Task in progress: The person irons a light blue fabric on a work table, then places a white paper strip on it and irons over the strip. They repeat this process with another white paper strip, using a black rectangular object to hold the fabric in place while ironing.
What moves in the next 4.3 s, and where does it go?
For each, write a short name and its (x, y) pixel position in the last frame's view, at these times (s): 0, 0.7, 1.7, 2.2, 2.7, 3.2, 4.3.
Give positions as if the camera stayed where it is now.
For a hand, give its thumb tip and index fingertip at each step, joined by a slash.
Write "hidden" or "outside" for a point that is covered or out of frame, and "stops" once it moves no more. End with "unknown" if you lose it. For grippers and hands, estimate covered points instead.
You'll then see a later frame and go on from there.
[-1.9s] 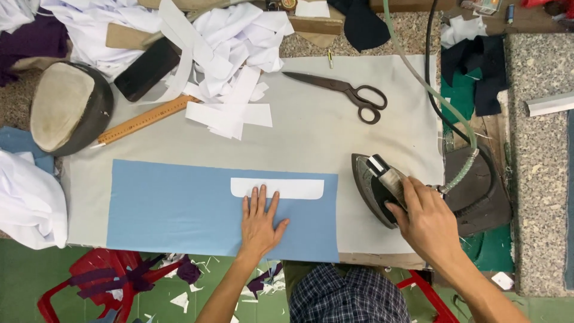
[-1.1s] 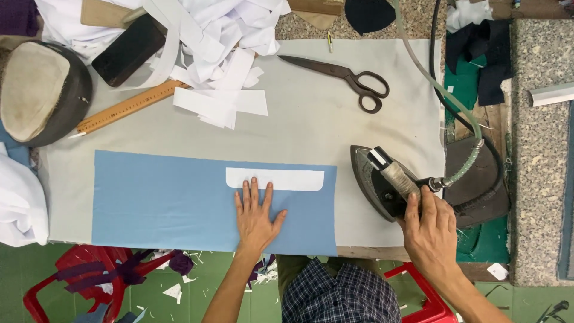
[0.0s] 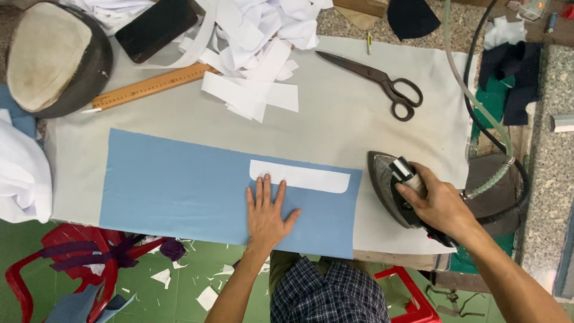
steam iron: (404, 190) (329, 181) (336, 184) (333, 184) (332, 189) (330, 186) (322, 183)
black rectangular block: (156, 28) (156, 28) (166, 23) (98, 11) (152, 189) (148, 186) (148, 186)
left hand: (300, 209)/(283, 179) (294, 204)/(273, 177) (164, 50)/(142, 14) (103, 41)/(70, 6) (167, 205)/(144, 200) (282, 196)/(266, 172) (172, 186)/(136, 178)
right hand: (400, 188)/(411, 165) (310, 194)/(318, 173) (318, 199)/(327, 187) (307, 196)/(323, 188) (310, 197)/(307, 173) (308, 196)/(319, 176) (304, 193)/(319, 171)

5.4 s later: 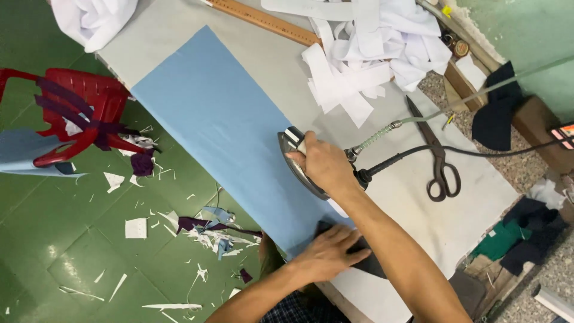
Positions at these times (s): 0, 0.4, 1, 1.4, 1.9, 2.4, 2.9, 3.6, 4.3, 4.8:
steam iron: (316, 165) (310, 163) (311, 163) (312, 163) (308, 158) (306, 156) (308, 156) (312, 157) (306, 162) (306, 166)
black rectangular block: (352, 249) (351, 218) (352, 221) (351, 219) (349, 218) (348, 215) (276, 221) (188, 64) stops
left hand: (338, 257)/(368, 250) (356, 234)/(369, 228) (366, 244)/(371, 223) (364, 240)/(367, 224) (362, 226)/(355, 221) (364, 231)/(364, 224) (276, 247)/(280, 211) (205, 78)/(197, 47) (202, 73)/(193, 51) (200, 71)/(191, 51)
right hand: (288, 153)/(312, 149) (286, 150)/(306, 146) (285, 150)/(303, 145) (287, 152)/(301, 138) (282, 147)/(302, 142) (281, 145)/(301, 143) (283, 142)/(304, 141) (287, 145)/(307, 149) (286, 144)/(308, 150) (295, 160)/(309, 155)

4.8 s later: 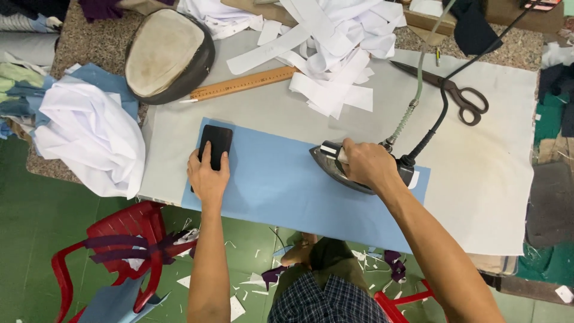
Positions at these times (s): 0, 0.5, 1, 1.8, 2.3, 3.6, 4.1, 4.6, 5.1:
steam iron: (357, 167) (358, 166) (357, 167) (357, 163) (356, 162) (421, 172) (433, 176) (445, 185) (504, 194)
black rectangular block: (212, 157) (213, 157) (212, 157) (212, 155) (258, 161) (317, 161) (317, 161) (319, 161) (406, 178)
left hand: (223, 153)/(208, 142) (222, 152)/(209, 143) (222, 152)/(209, 143) (230, 153)/(209, 139) (274, 162)/(258, 145) (316, 178)/(330, 148) (315, 179)/(326, 147) (316, 179)/(329, 148) (393, 194)/(419, 168)
right hand: (345, 169)/(352, 157) (350, 168)/(354, 156) (351, 166)/(353, 156) (335, 161)/(339, 144) (333, 163)/(349, 155) (401, 179)/(415, 172) (414, 182)/(428, 177) (426, 189)/(439, 183) (503, 207)/(524, 182)

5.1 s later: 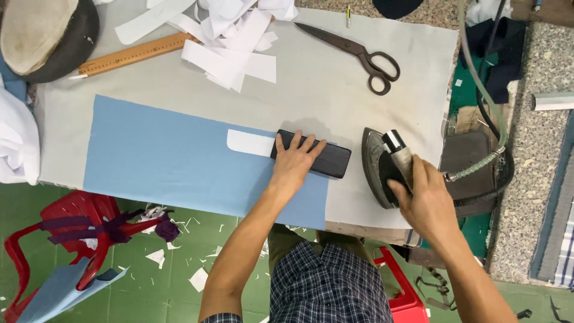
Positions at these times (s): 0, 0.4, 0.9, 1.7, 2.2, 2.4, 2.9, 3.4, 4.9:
steam iron: (396, 169) (397, 170) (397, 170) (397, 170) (397, 170) (397, 170) (398, 170) (309, 165) (222, 151)
black rectangular block: (311, 153) (310, 154) (310, 153) (302, 149) (297, 149) (296, 148) (247, 138) (176, 113) (150, 102)
left hand: (299, 170)/(324, 142) (292, 168)/(321, 140) (301, 171)/(321, 142) (287, 167)/(314, 138) (288, 165)/(309, 137) (287, 165)/(308, 136) (243, 156)/(256, 124) (186, 128)/(174, 103) (166, 114)/(144, 88)
right hand: (390, 183)/(414, 156) (416, 200)/(414, 181) (415, 203)/(413, 180) (400, 203)/(412, 180) (398, 206)/(412, 180) (398, 207)/(411, 180) (387, 162)/(402, 146) (294, 156)/(315, 140) (212, 128)/(236, 134)

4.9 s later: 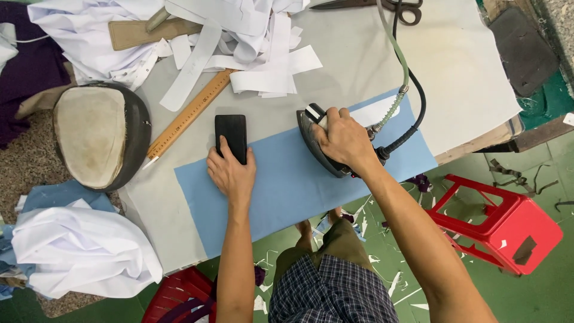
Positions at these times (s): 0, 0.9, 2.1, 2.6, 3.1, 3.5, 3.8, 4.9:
steam iron: (332, 142) (332, 142) (379, 112) (395, 108) (412, 102) (460, 89) (453, 83) (471, 75)
black rectangular block: (231, 146) (230, 146) (289, 149) (315, 139) (316, 138) (379, 99) (389, 53) (391, 49)
left hand: (248, 150)/(221, 137) (247, 150)/(220, 136) (300, 163)/(296, 128) (325, 153)/(325, 118) (328, 153)/(326, 118) (389, 112)/(392, 77) (402, 71)/(408, 43) (245, 208)/(215, 204)
right hand: (313, 127)/(330, 123) (313, 128)/(331, 127) (373, 126)/(377, 108) (398, 112)/(406, 99) (419, 101)/(426, 89) (477, 65)/(485, 52) (501, 67)/(503, 39) (407, 182)/(412, 147)

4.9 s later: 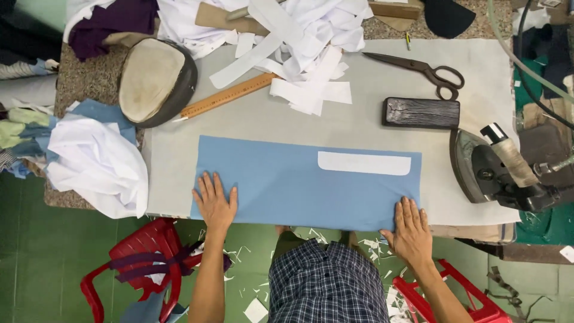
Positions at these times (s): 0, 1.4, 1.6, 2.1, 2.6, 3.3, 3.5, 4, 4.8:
steam iron: (493, 169) (493, 169) (493, 169) (493, 169) (483, 168) (430, 181) (401, 188) (382, 183) (334, 176)
white paper strip: (246, 63) (246, 65) (245, 61) (277, 162) (275, 164) (279, 166) (274, 169) stops
left hand: (234, 188)/(213, 174) (254, 153)/(234, 137) (253, 153)/(234, 137) (253, 160)/(237, 138) (213, 171)/(201, 159) (283, 187)/(275, 163) (277, 184)/(268, 161) (273, 181)/(262, 157) (272, 179)/(262, 157)
right hand: (381, 232)/(398, 203) (263, 58)/(259, 45) (262, 54)/(264, 56) (333, 183)/(330, 163) (492, 155)/(506, 141) (422, 167)/(434, 151) (388, 171)/(399, 155) (355, 169)/(366, 147) (290, 168)/(294, 149)

